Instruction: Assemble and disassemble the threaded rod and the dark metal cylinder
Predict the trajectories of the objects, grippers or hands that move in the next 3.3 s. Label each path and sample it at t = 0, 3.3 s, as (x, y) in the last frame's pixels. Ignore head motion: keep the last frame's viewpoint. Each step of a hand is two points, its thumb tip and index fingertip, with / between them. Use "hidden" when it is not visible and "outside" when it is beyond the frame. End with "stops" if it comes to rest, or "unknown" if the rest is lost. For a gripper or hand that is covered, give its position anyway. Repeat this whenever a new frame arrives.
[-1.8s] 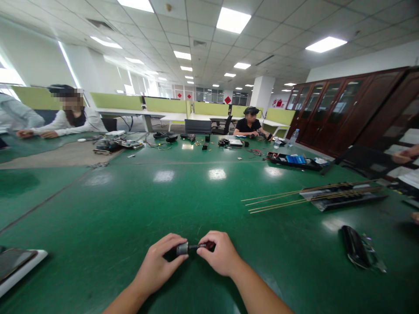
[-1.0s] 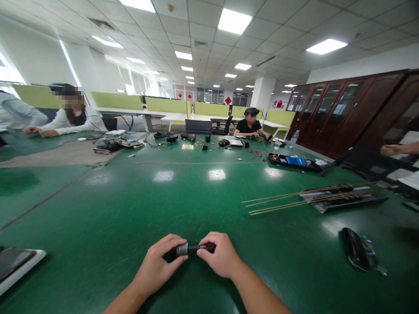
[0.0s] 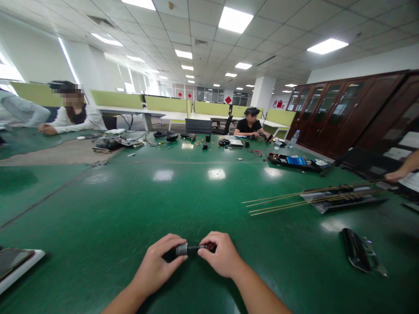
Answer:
right hand: (201, 251)/(200, 248) (197, 254)/(195, 259)

